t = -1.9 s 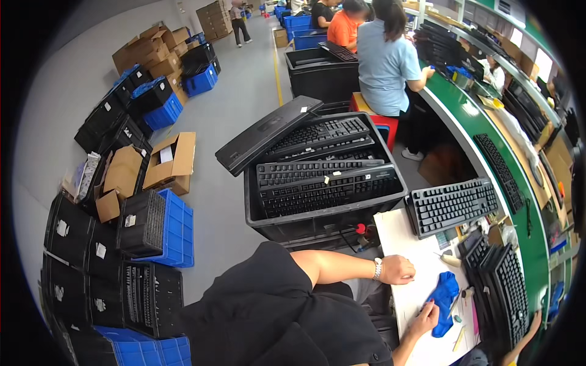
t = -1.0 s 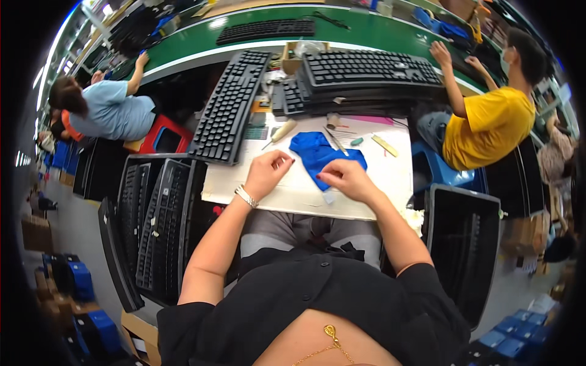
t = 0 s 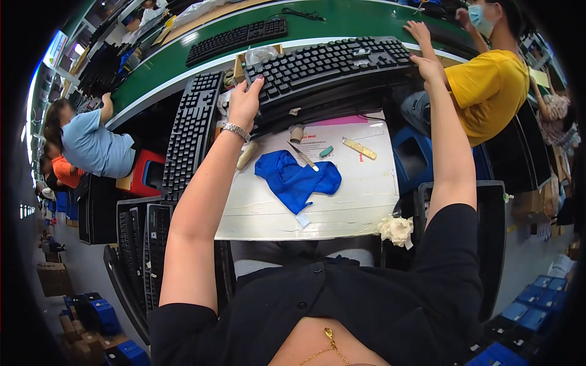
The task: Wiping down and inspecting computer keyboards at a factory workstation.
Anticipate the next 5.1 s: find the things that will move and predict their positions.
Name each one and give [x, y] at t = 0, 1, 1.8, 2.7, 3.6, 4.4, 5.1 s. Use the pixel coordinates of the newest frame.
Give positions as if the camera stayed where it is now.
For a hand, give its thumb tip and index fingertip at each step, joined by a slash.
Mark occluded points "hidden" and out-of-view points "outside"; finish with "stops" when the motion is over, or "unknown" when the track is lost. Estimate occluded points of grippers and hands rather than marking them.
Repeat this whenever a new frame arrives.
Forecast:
black keyboard with missing shift key: [328, 64] [399, 73] [290, 223] [279, 225] [256, 237] stops
long black keycap: hidden hidden hidden [366, 175] [340, 124] [343, 117] [347, 116]
left hand: [261, 80]/[261, 84] [296, 58]/[300, 53] [227, 219]/[224, 206] [229, 218]/[222, 206] outside [192, 256]/[179, 246] [163, 281]/[154, 279]
right hand: [418, 55]/[418, 58] [508, 112]/[502, 102] [398, 192]/[404, 180] [370, 186]/[369, 176] [346, 128]/[346, 121] [350, 121]/[350, 116] [355, 121]/[357, 115]

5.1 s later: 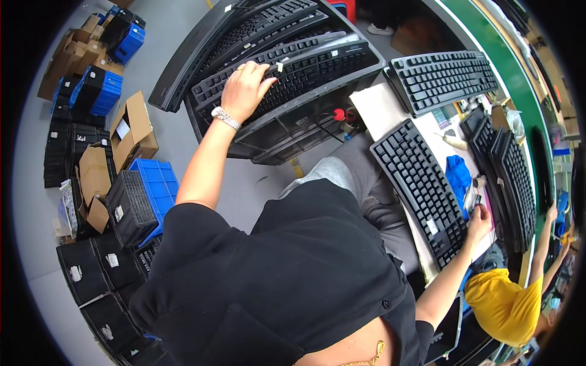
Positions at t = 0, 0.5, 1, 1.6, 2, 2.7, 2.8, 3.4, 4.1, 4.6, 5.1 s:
black keyboard with small stickers: [298, 78] [295, 70] [303, 89] [293, 96] [293, 96] [285, 71] [286, 72] [314, 85] [418, 105] [418, 115] [414, 112]
keyboard base with white membrane: hidden hidden hidden [310, 89] [310, 89] [310, 89] [310, 89] [300, 91] [292, 92] [277, 78] [288, 82]
long black keycap: [478, 200] [477, 201] hidden hidden hidden [476, 201] [476, 201] hidden hidden [446, 181] [446, 181]
left hand: [272, 80]/[267, 67] [258, 56]/[258, 50] [278, 79]/[273, 71] [257, 56]/[259, 56] [241, 51]/[243, 55] [270, 50]/[259, 54] [270, 50]/[262, 56] [282, 57]/[282, 67] [274, 90]/[263, 72] [259, 71]/[252, 64] [263, 69]/[261, 77]

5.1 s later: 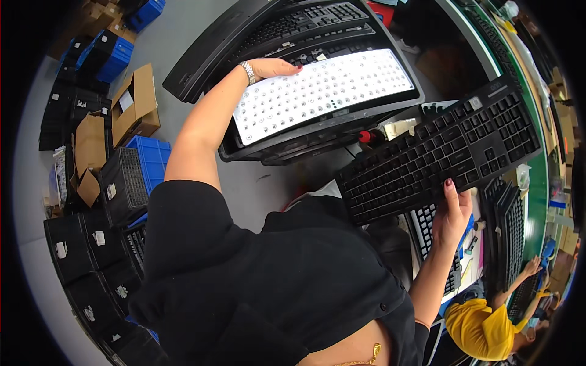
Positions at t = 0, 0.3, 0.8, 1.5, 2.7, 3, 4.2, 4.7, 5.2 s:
black keyboard with small stickers: [441, 156] [423, 149] [415, 147] [395, 147] [377, 98] [389, 107] [360, 113] [360, 113] [369, 111]
keyboard base with white membrane: [322, 93] [326, 101] [323, 94] [332, 97] [342, 68] stops
flat yellowish pry tool: [466, 269] [466, 269] [466, 269] [466, 269] [466, 269] [465, 235] [431, 112] stops
left hand: [300, 74]/[294, 80] [309, 76]/[300, 81] [300, 74]/[299, 86] [331, 80]/[313, 60] [307, 137]/[331, 80] [379, 129]/[385, 83] [406, 131]/[402, 94] [406, 125]/[402, 96] [402, 118]/[404, 101]
right hand: [449, 185]/[449, 173] [446, 166]/[443, 158] [444, 164]/[440, 158] [431, 150]/[424, 140] [479, 257]/[475, 256] [478, 261]/[479, 261] [426, 108]/[424, 106] stops

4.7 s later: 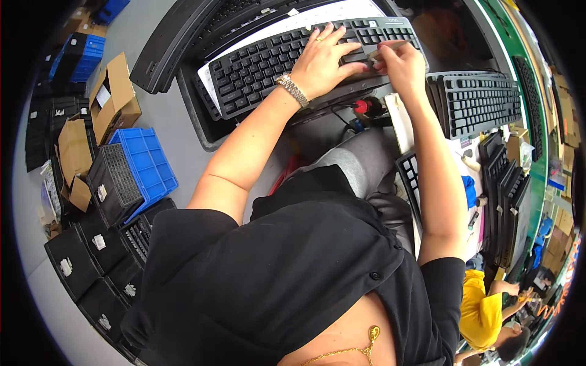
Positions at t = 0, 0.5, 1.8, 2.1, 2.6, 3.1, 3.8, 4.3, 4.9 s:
flat yellowish pry tool: [379, 54] [383, 56] [380, 55] [385, 55] [384, 57] [391, 59] [380, 56] [381, 68] [380, 73]
left hand: [362, 71]/[357, 43] [358, 65]/[358, 48] [351, 55]/[347, 52] [350, 63]/[344, 56] [349, 65]/[341, 58] [343, 63]/[338, 59] stops
right hand: [382, 50]/[380, 50] [387, 50]/[383, 52] [383, 49]/[379, 49] [383, 50]/[382, 50] [383, 50]/[382, 52] [391, 52]/[387, 54] [372, 54]/[373, 58] [378, 64]/[376, 65] [381, 71]/[378, 72]

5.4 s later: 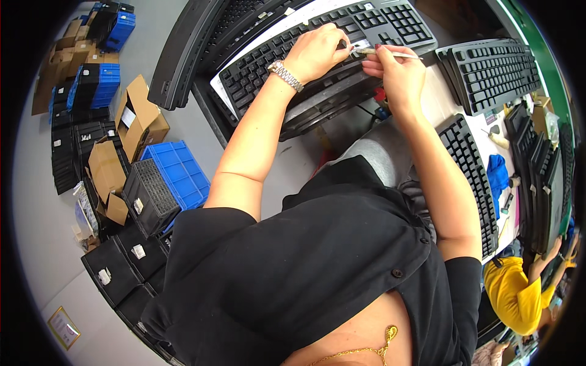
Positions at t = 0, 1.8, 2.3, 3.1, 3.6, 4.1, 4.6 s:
flat yellowish pry tool: [389, 53] [381, 47] [382, 50] [396, 54] [430, 102] [483, 178] [507, 238]
thin metal stabilizer wire: hidden hidden hidden [359, 48] [408, 78] [471, 172] [476, 229]
left hand: [347, 48]/[341, 45] [347, 48]/[342, 45] [348, 49]/[343, 45] [351, 47]/[344, 44] [395, 78]/[392, 74] [462, 165]/[461, 159] [475, 218]/[477, 214]
right hand: [381, 51]/[380, 50] [375, 41]/[375, 45] [376, 42]/[376, 46] [391, 48]/[388, 51] [444, 100]/[435, 98] [511, 189]/[506, 182] [482, 236]/[479, 233]

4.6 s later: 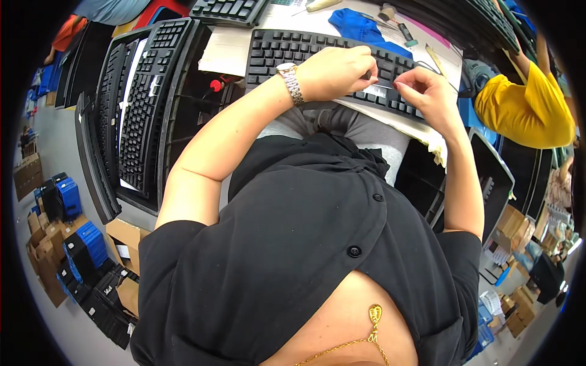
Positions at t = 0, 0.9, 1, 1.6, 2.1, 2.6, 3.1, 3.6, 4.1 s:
flat yellowish pry tool: [434, 59] [434, 59] [434, 59] [434, 59] [434, 59] [434, 59] [433, 55] [413, 65] [381, 92]
thin metal stabilizer wire: [385, 86] [378, 89] [378, 89] [376, 90] [376, 89] [376, 90] [376, 89] [373, 89] [371, 90]
left hand: [368, 79]/[365, 73] [365, 88]/[362, 82] stops
right hand: [399, 85]/[397, 86] [389, 95]/[390, 96] [389, 95]/[390, 95] [388, 95]/[390, 96] [387, 94]/[390, 94] [413, 76]/[414, 77] [437, 58]/[438, 57] [428, 69]/[425, 69] [386, 94]/[389, 99]

